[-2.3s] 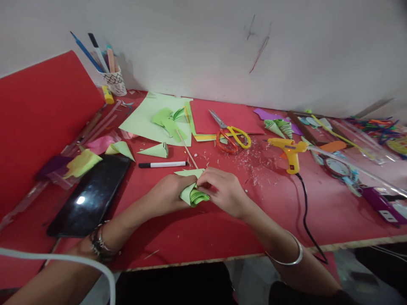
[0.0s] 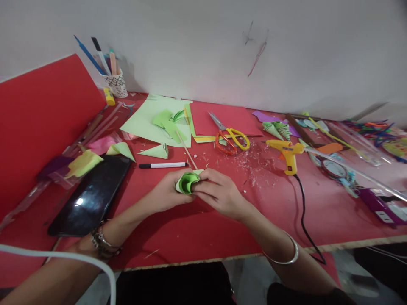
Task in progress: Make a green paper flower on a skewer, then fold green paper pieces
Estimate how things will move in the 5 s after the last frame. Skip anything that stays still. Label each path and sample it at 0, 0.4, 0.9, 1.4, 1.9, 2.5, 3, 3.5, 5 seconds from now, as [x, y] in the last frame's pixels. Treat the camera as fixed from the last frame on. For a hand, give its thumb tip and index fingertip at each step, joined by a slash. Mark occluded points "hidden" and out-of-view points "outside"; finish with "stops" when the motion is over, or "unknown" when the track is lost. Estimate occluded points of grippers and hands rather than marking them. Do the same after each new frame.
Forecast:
rolled green paper flower: [187, 183] [188, 186] [188, 180] [190, 188] [188, 179] [187, 176] [191, 178] [193, 176] [191, 191]
left hand: [196, 194]/[198, 184] [194, 194]/[192, 189] [197, 193]/[196, 183] [198, 191]/[199, 185] [192, 182]/[193, 175] [201, 193]/[201, 181] [203, 194]/[200, 191] [188, 182]/[192, 177] [188, 188]/[187, 189]
right hand: [196, 193]/[190, 194] [198, 193]/[191, 191] [201, 190]/[199, 180] [201, 190]/[197, 187] [203, 180]/[197, 179] [190, 192]/[192, 168] [191, 186]/[193, 175] [207, 171]/[205, 169] [198, 186]/[199, 189]

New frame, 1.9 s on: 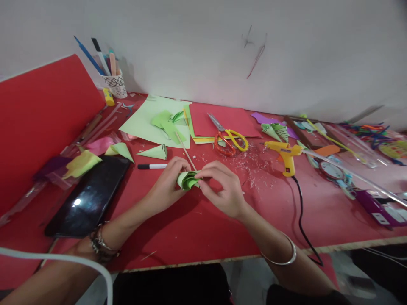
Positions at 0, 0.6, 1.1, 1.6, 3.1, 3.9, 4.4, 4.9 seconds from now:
rolled green paper flower: [187, 180] [186, 177] [190, 179] [191, 177] [190, 192] [182, 187] stops
left hand: [190, 183]/[191, 176] [199, 194]/[200, 182] [201, 195]/[198, 192] [187, 183]/[190, 178] [187, 189]/[186, 190] [191, 194]/[189, 190] [193, 200]/[191, 194] [193, 208]/[189, 203]
right hand: [202, 181]/[196, 180] [188, 193]/[190, 169] [190, 188]/[192, 176] [206, 173]/[204, 170] [197, 187]/[197, 190] [195, 191]/[186, 187] [198, 191]/[188, 188] [194, 195]/[191, 197]

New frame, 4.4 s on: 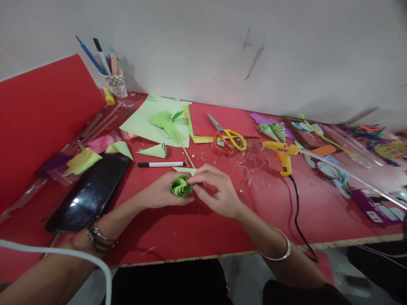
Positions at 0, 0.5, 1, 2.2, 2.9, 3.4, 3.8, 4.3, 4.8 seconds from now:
rolled green paper flower: [181, 186] [181, 187] [181, 195] [186, 178] [185, 187] [184, 190] [184, 189] [183, 194] [182, 200]
left hand: [191, 197]/[189, 191] [192, 204]/[187, 199] [186, 213]/[176, 215] [192, 188]/[195, 179] [193, 197]/[192, 191] [193, 201]/[192, 197] [192, 200]/[190, 197] [190, 208]/[187, 206] [188, 219]/[181, 217]
right hand: [196, 187]/[187, 185] [192, 191]/[189, 193] [192, 202]/[188, 203] [197, 178]/[197, 178] [198, 185]/[195, 185] [197, 189]/[190, 191] [197, 190]/[190, 191] [192, 196]/[187, 195] [192, 200]/[187, 202]

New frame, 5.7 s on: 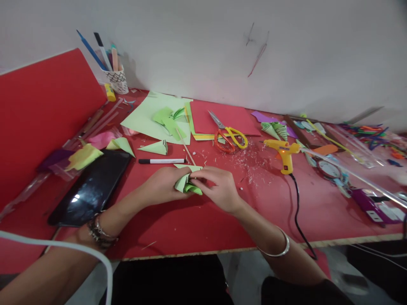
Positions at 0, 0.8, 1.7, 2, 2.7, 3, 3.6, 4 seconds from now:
rolled green paper flower: [187, 185] [186, 191] [187, 193] [187, 194] [186, 192] [185, 192] [187, 201] [188, 200]
left hand: [190, 193]/[190, 184] [191, 201]/[190, 195] [191, 201]/[194, 194] [192, 201]/[194, 197] [192, 199]/[192, 195] [191, 199]/[190, 195] [190, 208]/[190, 202] [189, 207]/[190, 201]
right hand: [193, 181]/[189, 180] [197, 186]/[194, 190] [199, 187]/[197, 190] [201, 189]/[198, 194] [202, 189]/[195, 196] [202, 188]/[194, 192] [194, 197]/[198, 191] [193, 198]/[199, 192]

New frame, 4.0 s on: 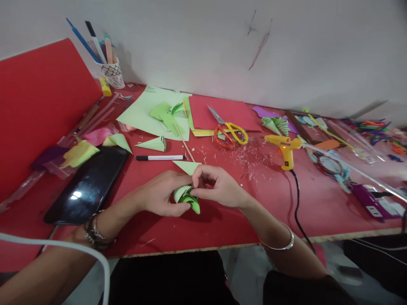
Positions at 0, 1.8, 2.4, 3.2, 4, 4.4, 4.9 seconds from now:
rolled green paper flower: [186, 197] [189, 179] [189, 174] [203, 154] [204, 152] [205, 144] [172, 155]
right hand: [191, 195]/[197, 189] [182, 193]/[182, 161] [180, 190]/[180, 177] [195, 163]/[188, 169] [194, 165]/[187, 167] [196, 165]/[191, 172] [186, 176]/[184, 181]

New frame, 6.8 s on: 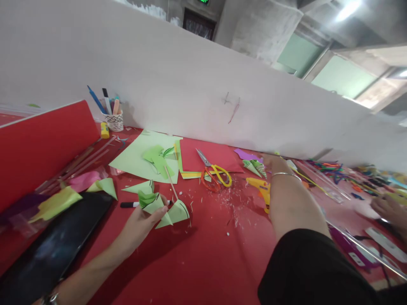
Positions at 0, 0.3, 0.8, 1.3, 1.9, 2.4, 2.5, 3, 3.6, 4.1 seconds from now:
rolled green paper flower: [152, 203] [155, 204] [157, 204] [156, 205] [157, 208] [160, 218] [159, 217] [157, 214] [155, 210] [164, 194]
layered green paper flower: [258, 167] [256, 167] [253, 152] [181, 146] [164, 199] [173, 208] [173, 208] [173, 207] [167, 202] [174, 193]
left hand: [169, 208]/[167, 205] [172, 206]/[171, 204] [173, 205]/[172, 205] [170, 209]/[170, 207] [171, 211]/[165, 209] [172, 219]/[171, 209] [174, 219]/[171, 207] [175, 217]/[168, 195] [175, 215]/[174, 200] [176, 217]/[174, 208]

